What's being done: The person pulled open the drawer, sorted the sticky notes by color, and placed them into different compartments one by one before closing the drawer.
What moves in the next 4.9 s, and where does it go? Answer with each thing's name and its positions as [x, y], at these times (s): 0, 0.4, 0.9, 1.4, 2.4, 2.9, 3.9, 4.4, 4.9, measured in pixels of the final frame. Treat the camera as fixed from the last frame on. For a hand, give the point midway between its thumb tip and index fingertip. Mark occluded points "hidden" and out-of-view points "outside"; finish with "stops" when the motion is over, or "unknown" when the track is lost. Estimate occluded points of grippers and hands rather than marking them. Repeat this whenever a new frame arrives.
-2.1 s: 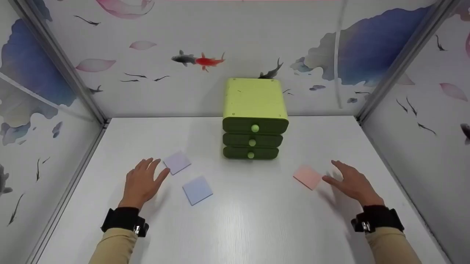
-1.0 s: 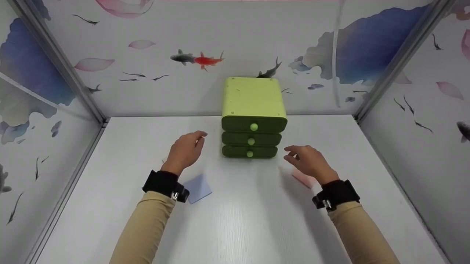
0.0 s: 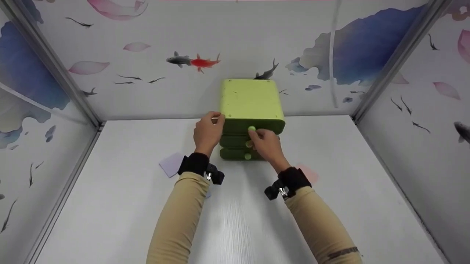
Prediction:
dark green drawer with round knob: [253, 127] [253, 127] [252, 128] [254, 132] [254, 143] [254, 146] stops
right hand: [253, 136] [253, 136] [252, 136] [254, 144] [254, 162] [255, 170] [279, 184] [308, 173] [307, 178]

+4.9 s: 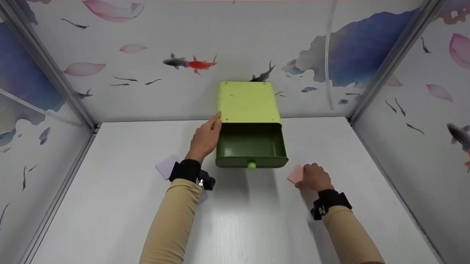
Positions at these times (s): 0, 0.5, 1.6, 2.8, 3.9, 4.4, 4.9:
pink sticky note pad: [297, 175] [297, 176] [299, 179] [306, 142] [264, 144] [259, 145] [257, 146]
right hand: [303, 179] [303, 179] [307, 170] [312, 131] [268, 136] [265, 140] [263, 141]

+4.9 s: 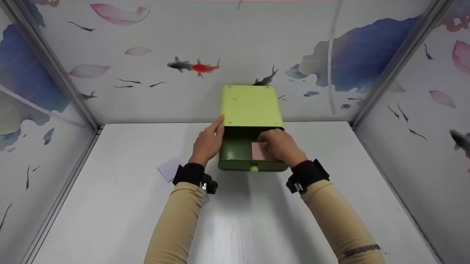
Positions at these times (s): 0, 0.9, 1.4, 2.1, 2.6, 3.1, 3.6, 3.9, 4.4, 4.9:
dark green drawer with round knob: [252, 153] [252, 153] [252, 153] [253, 152] [253, 151] [254, 148] [254, 142] [253, 138] [253, 134] [253, 132]
right hand: [266, 144] [268, 146] [259, 169] [257, 179] [258, 176] [260, 167] [257, 157] [255, 152] [254, 145] [254, 143]

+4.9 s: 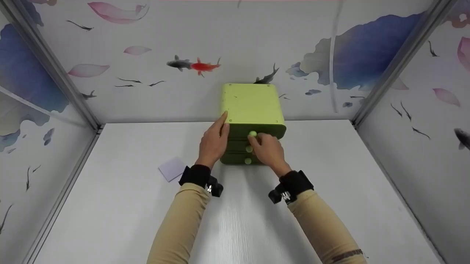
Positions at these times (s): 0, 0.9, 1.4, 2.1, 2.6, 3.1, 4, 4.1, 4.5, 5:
dark green drawer with round knob: [247, 147] [249, 147] [249, 147] [249, 147] [250, 149] [250, 153] [253, 163] stops
right hand: [255, 143] [255, 156] [253, 155] [253, 156] [255, 159] [254, 163] [259, 181] [259, 182] [258, 184] [258, 186]

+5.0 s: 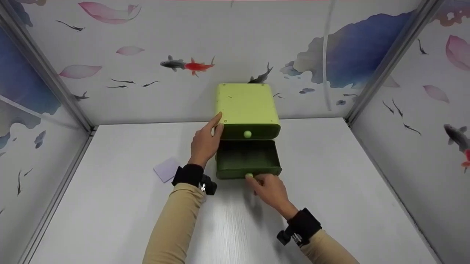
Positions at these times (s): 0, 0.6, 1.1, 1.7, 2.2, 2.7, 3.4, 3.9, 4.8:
blue sticky note pad: hidden [192, 200] [192, 200] [193, 200] [194, 199] [193, 199] [194, 191] [196, 172] [221, 151]
left hand: [226, 120] [206, 136] [195, 186] [196, 193] [197, 192] [194, 190] [201, 176] [202, 160] [223, 141]
right hand: [254, 185] [280, 162] [286, 126] [277, 123] stops

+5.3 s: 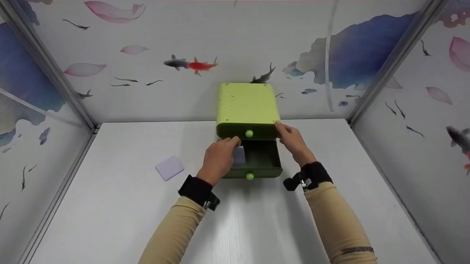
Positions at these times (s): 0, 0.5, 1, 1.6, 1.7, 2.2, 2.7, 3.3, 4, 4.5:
dark green drawer with round knob: [249, 162] [249, 162] [249, 162] [249, 162] [249, 162] [249, 162] [249, 162] [249, 160] [248, 156] [247, 152]
left hand: [239, 148] [241, 152] [242, 153] [246, 150] [250, 150] [262, 184] [257, 191] [253, 178] [252, 170] [252, 162]

